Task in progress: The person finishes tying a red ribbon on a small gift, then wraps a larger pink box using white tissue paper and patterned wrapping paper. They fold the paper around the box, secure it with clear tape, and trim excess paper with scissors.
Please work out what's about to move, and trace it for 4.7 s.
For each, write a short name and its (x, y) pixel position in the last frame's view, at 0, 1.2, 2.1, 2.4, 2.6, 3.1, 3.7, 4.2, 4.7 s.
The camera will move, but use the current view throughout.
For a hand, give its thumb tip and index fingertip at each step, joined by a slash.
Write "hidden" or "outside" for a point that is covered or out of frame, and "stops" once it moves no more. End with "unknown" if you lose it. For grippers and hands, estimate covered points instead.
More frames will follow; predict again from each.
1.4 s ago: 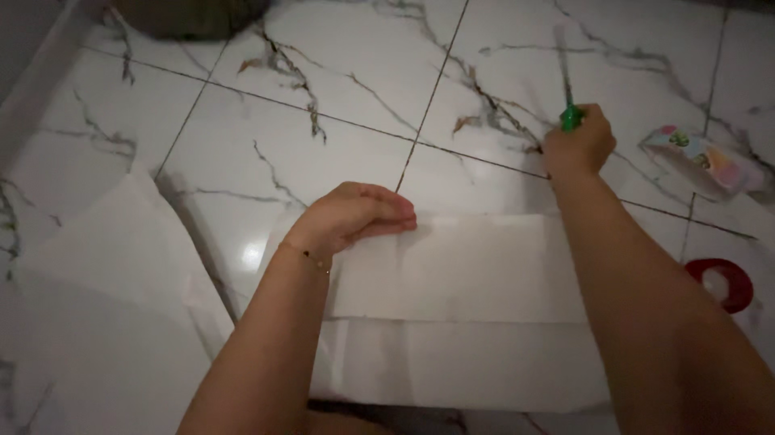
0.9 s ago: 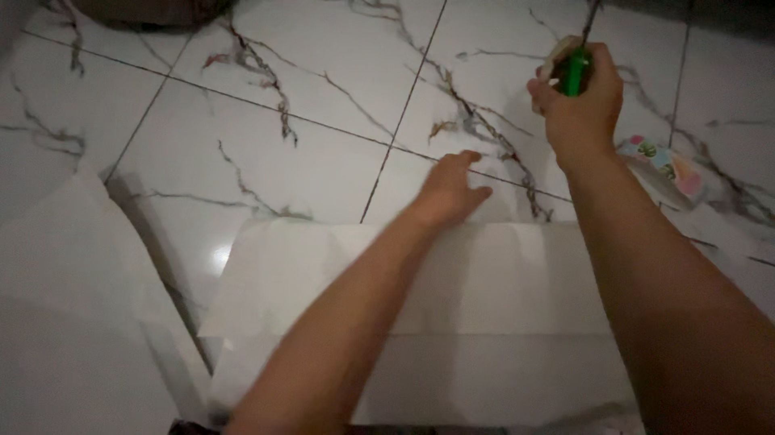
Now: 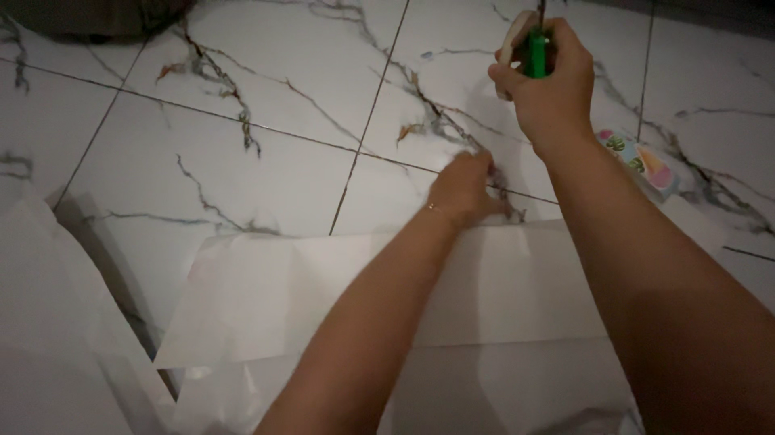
green-handled scissors: (538, 39) (509, 182) (452, 239) (452, 243) (447, 247) (463, 160) (508, 152) (514, 179) (514, 179)
roll of clear tape: (515, 43) (490, 164) stops
piece of clear tape: hidden hidden hidden hidden hidden hidden (404, 272) (414, 284) (430, 297)
left hand: (501, 210)/(488, 177) (392, 212)/(393, 192) (390, 222)/(391, 202) (387, 225)/(390, 205) (376, 222)/(380, 201) (353, 246)/(337, 213) (404, 297)/(391, 243) (414, 311)/(429, 267) (425, 318)/(444, 275)
right hand: (493, 70)/(522, 44) (514, 168)/(497, 199) (439, 228)/(443, 262) (433, 241)/(447, 263) (435, 248)/(444, 278) (453, 210)/(463, 169) (487, 186)/(484, 147) (430, 301)/(401, 272) (434, 282)/(434, 275)

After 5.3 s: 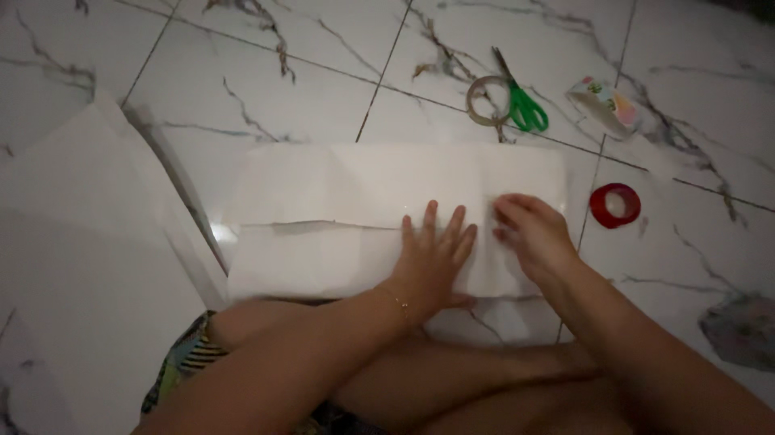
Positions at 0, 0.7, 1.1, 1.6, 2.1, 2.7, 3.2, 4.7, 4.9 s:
piece of clear tape: hidden hidden (477, 216) (470, 219) (475, 219) (469, 221) (466, 231) (458, 228) (460, 229)
left hand: (475, 308)/(472, 225) (472, 304)/(474, 233) (473, 234)/(453, 218) (453, 229)/(452, 225) (465, 222)/(460, 223) (451, 218)/(449, 220) (451, 232)/(443, 233) (445, 230)/(432, 227) (446, 233)/(432, 226)
right hand: (501, 204)/(499, 201) (493, 213)/(490, 207) (497, 206)/(500, 193) (494, 211)/(489, 211) (494, 215)/(485, 217) (488, 224)/(485, 225) (482, 232)/(487, 230) (467, 225)/(509, 228) (471, 223)/(498, 226)

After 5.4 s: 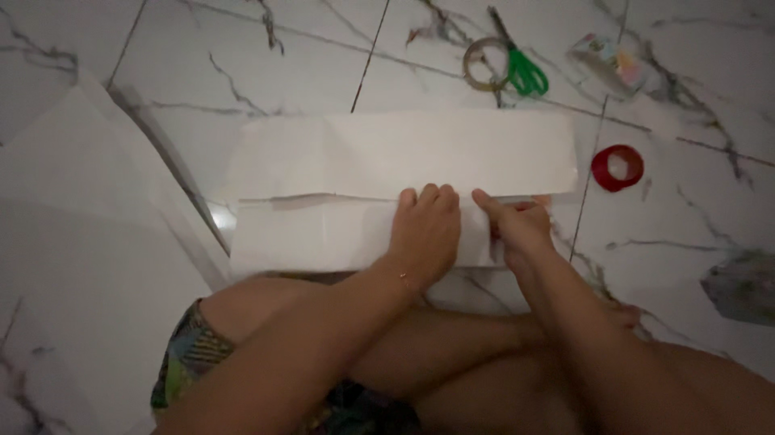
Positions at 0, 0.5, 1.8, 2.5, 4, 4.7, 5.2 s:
green-handled scissors: (516, 58) (516, 58) (547, 21) (496, 23) (526, 26) (494, 51) (454, 58)
roll of clear tape: (488, 64) (488, 64) (488, 64) (484, 66) (516, 52) (492, 47) (454, 55)
box wrapped in white paper: (402, 191) (467, 179) (481, 161) stops
left hand: (441, 231)/(445, 215) (484, 190)/(502, 168) (446, 52)/(460, 50) (437, 46)/(434, 57) (415, 56)/(407, 50) (400, 50)/(405, 66) (400, 53)/(401, 76)
right hand: (477, 192)/(505, 202) (543, 161)/(584, 143) (545, 38)/(549, 30) (497, 55)/(509, 20) (538, 70)/(543, 30) (512, 65)/(498, 31) (479, 66)/(463, 45)

